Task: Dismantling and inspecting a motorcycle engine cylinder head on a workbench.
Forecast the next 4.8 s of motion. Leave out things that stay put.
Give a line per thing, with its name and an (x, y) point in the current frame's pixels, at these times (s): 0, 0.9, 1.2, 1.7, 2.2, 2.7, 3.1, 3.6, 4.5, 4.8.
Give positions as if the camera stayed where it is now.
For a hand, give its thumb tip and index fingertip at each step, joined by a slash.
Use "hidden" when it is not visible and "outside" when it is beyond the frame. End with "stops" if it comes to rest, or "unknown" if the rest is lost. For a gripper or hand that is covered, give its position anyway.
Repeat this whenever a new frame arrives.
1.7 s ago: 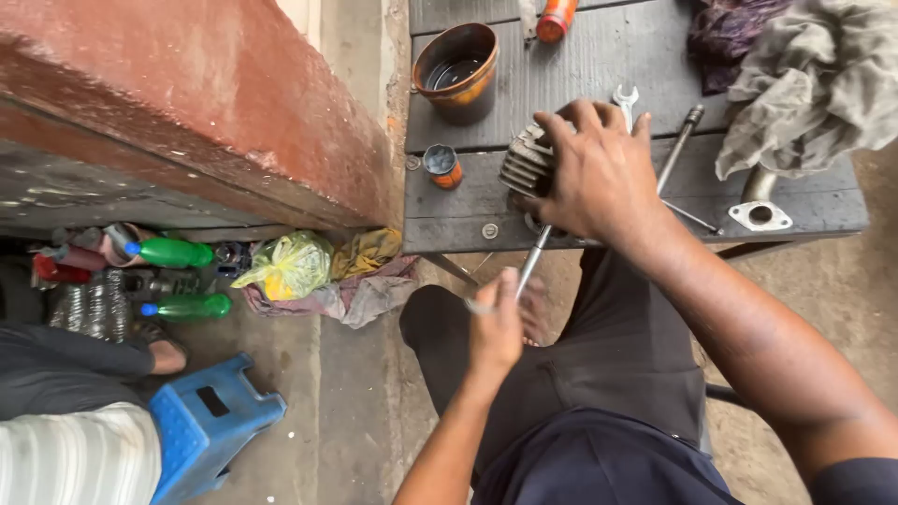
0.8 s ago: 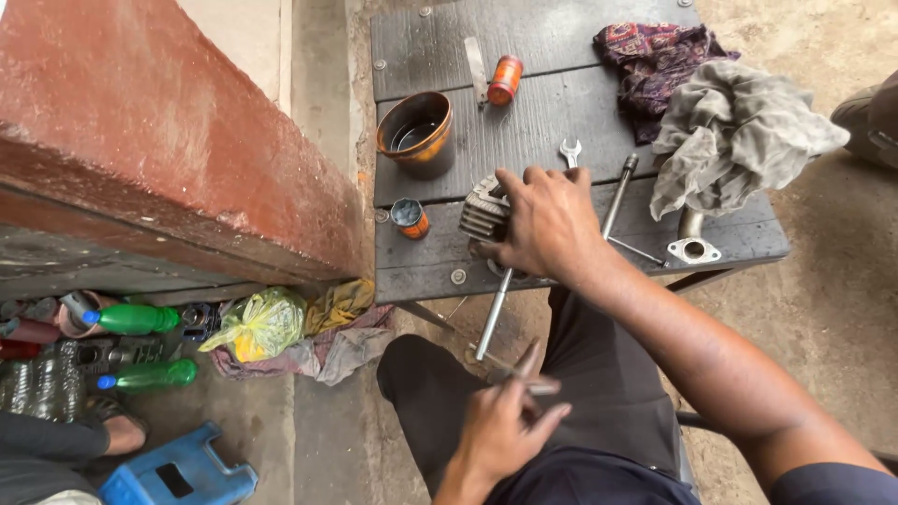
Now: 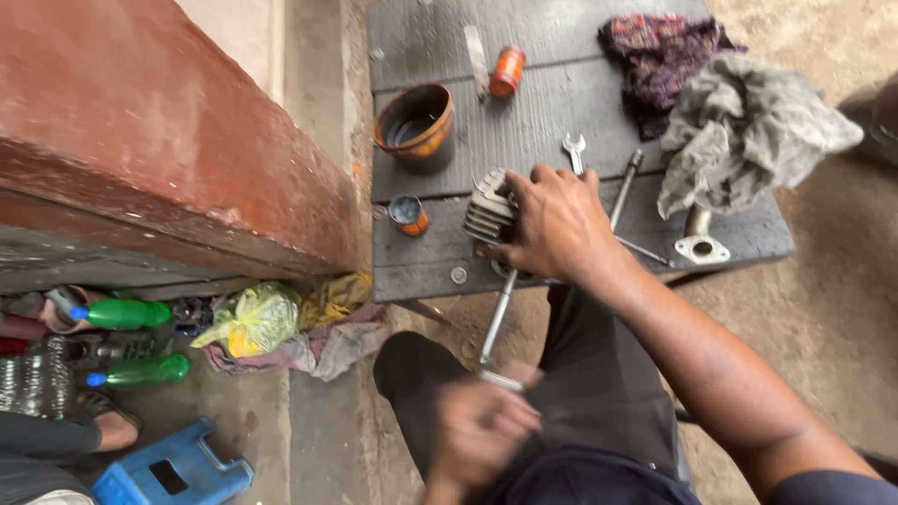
finned metal cylinder head: (516, 217) (517, 220) (509, 216) (504, 220) (490, 229) (488, 228) (491, 231) (490, 223) stops
silver T-handle socket wrench: (498, 317) (498, 316) (495, 311) (487, 301) (479, 300) stops
left hand: (520, 413)/(528, 405) (439, 339)/(441, 314) (459, 364)/(472, 352) (459, 346)/(456, 327) (506, 373)/(502, 338) (477, 361)/(477, 346) (450, 352)/(462, 340) (489, 365)/(486, 356) (534, 394)/(532, 372) (502, 374)/(503, 367)
right hand: (486, 255)/(511, 178) (486, 254)/(518, 193) (484, 251)/(520, 199) (470, 241)/(508, 208) (467, 258)/(485, 187) (462, 253)/(508, 211) stops

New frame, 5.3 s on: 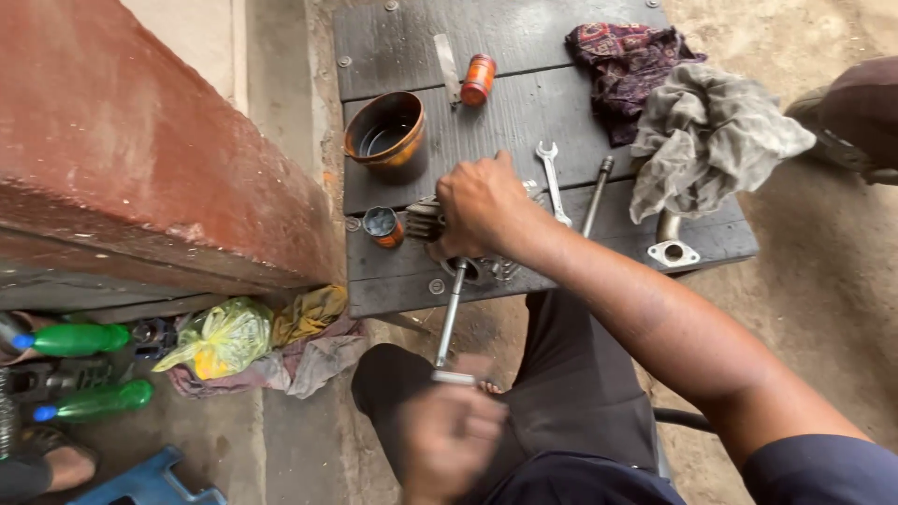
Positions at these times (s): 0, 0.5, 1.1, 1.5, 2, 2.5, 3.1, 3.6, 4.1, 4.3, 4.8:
left hand: (476, 405)/(470, 380) (407, 364)/(412, 341) (513, 411)/(506, 392) (504, 412)/(498, 407) (416, 361)/(418, 336) (476, 388)/(468, 392) (428, 357)/(417, 331) (463, 378)/(464, 378) (510, 418)/(508, 383) (434, 365)/(436, 347) (517, 409)/(513, 367)
right hand: (434, 256)/(478, 225) (436, 258)/(476, 226) (433, 261)/(473, 227) (434, 262)/(478, 229) (437, 260)/(479, 225) (433, 256)/(450, 172) (432, 258)/(478, 221) (440, 255)/(485, 223) (436, 258)/(476, 223) (439, 264)/(485, 233) (438, 257)/(480, 225)

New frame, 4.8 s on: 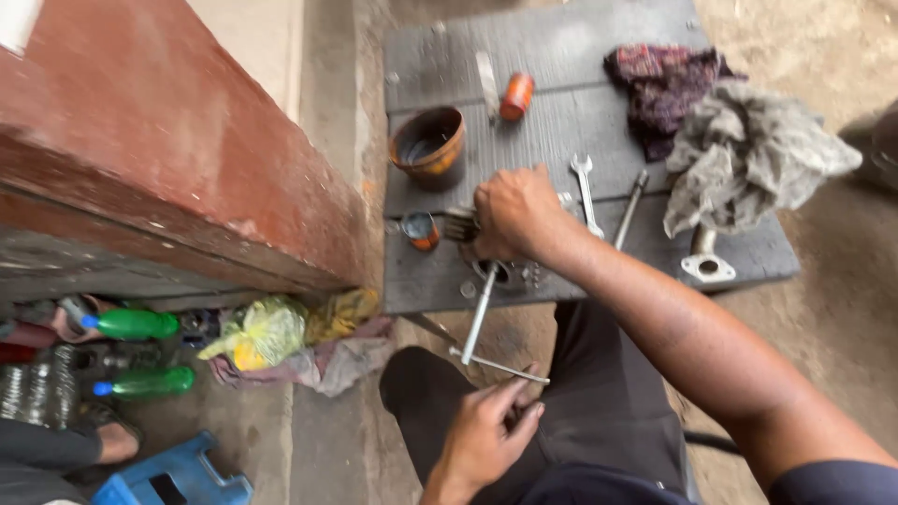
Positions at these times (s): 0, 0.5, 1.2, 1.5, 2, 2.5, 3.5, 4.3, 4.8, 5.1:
silver T-handle socket wrench: (480, 313) (477, 312) (473, 311) (477, 308) (476, 309) (475, 305) (470, 315) (470, 323) stops
left hand: (538, 412)/(535, 370) (448, 367)/(451, 348) (497, 393)/(500, 387) (518, 391)/(522, 372) (472, 344)/(471, 334) (473, 344)/(474, 336) (479, 349)/(470, 330) (474, 358)/(463, 339) (439, 346)/(481, 357) (450, 362)/(476, 362)
right hand: (466, 257)/(509, 229) (464, 260)/(509, 228) (463, 256)/(507, 226) (469, 249)/(507, 222) (461, 255)/(507, 219) (478, 244)/(481, 189) (460, 262)/(461, 202) (465, 260)/(453, 198) (458, 273)/(447, 215) (457, 268)/(449, 228)

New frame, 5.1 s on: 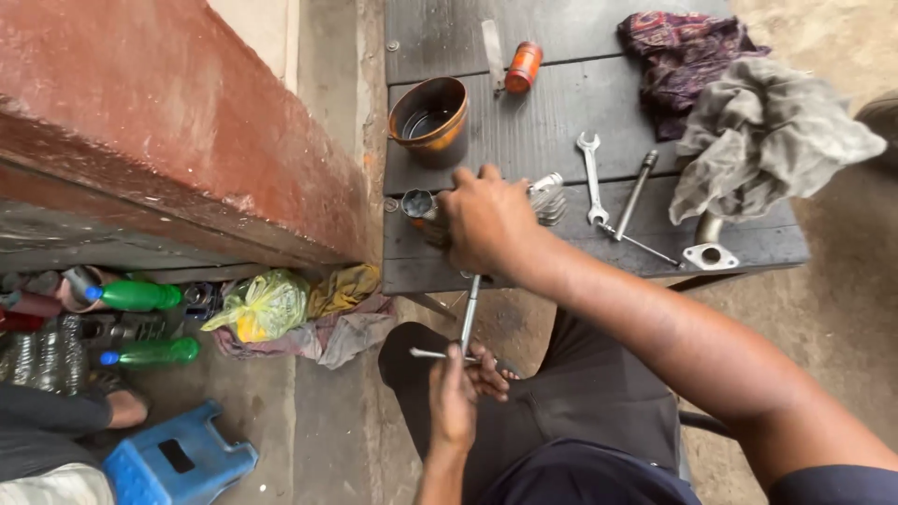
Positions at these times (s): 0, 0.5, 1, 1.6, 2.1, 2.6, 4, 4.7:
left hand: (454, 349)/(480, 349) (455, 324)/(490, 341) (480, 351)/(478, 332) (453, 329)/(496, 335) (484, 340)/(491, 329) (441, 349)/(481, 356) (495, 342)/(476, 328) (479, 373)/(482, 364)
right hand: (463, 253)/(456, 212) (458, 264)/(459, 233) (460, 264)/(461, 232) (460, 263)/(457, 222) (466, 261)/(454, 222) (460, 260)/(450, 225) (470, 251)/(503, 195) (473, 251)/(514, 212)

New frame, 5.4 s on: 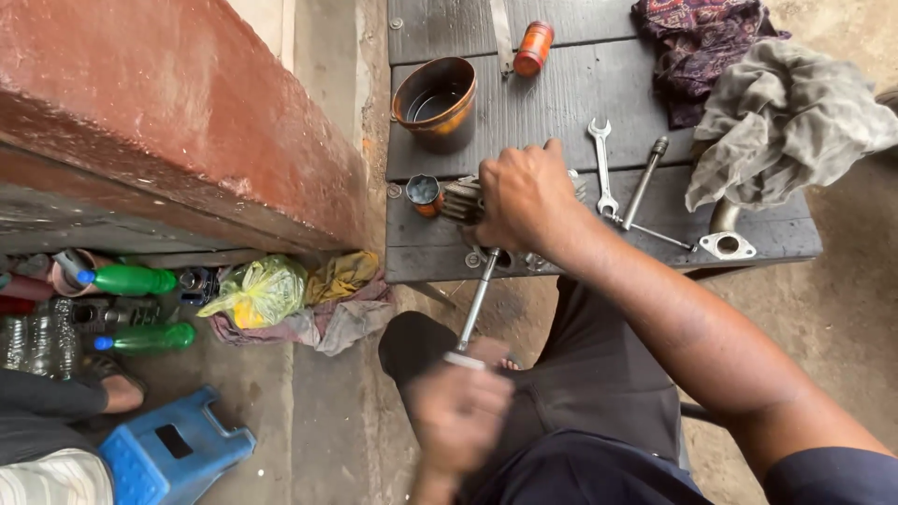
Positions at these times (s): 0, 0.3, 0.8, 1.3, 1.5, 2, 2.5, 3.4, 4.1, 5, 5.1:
silver T-handle socket wrench: (477, 300) (478, 299) (476, 297) (478, 298) (475, 299) (480, 297) (477, 298) (472, 290) (469, 294) (465, 311) (459, 326)
left hand: (493, 379)/(500, 362) (524, 385)/(530, 355) (416, 354)/(423, 333) (444, 345)/(450, 345) (482, 378)/(491, 380) (429, 336)/(437, 315) (520, 379)/(519, 360) (444, 348)/(448, 326) (465, 363)/(472, 355) (444, 328)/(474, 326) (442, 321)/(476, 330)
right hand: (468, 241)/(517, 203) (468, 241)/(516, 207) (469, 236)/(510, 193) (470, 241)/(516, 206) (467, 235)/(506, 192) (467, 239)/(514, 194) (481, 232)/(513, 201) (456, 234)/(504, 193) (456, 237)/(504, 201) (453, 242)/(449, 199) (437, 255)/(435, 223)

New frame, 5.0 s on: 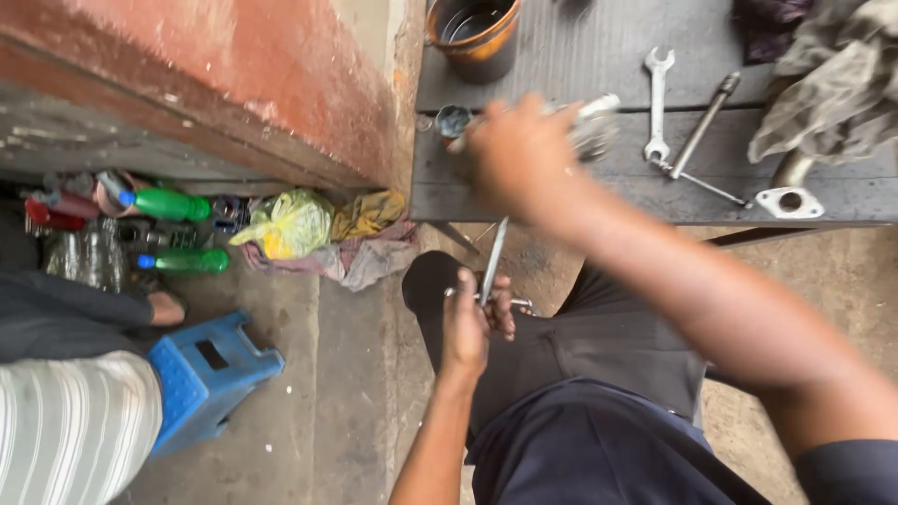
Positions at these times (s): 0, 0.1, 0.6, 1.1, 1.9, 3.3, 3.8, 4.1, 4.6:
finned metal cylinder head: (536, 151) (536, 165) (532, 147) (534, 142) (524, 141) (558, 145) (552, 115) (587, 104) (594, 91)
silver T-handle socket wrench: (494, 261) (486, 277) (499, 264) (495, 254) (478, 256) (472, 256) (474, 264) (486, 267) (525, 222)
left hand: (470, 277)/(502, 277) (469, 270)/(504, 283) (514, 278)/(507, 268) (480, 274)/(505, 279) (458, 285)/(489, 300) (463, 299)/(484, 309) (463, 301)/(482, 313) (474, 308)/(490, 325) (518, 253)/(527, 274)
right hand: (486, 185)/(484, 137) (467, 198)/(468, 163) (480, 190)/(479, 157) (482, 189)/(477, 148) (468, 166)/(484, 102) (586, 213)/(602, 122) (592, 178)/(607, 124) (604, 96)/(632, 74) (577, 107)/(616, 15)

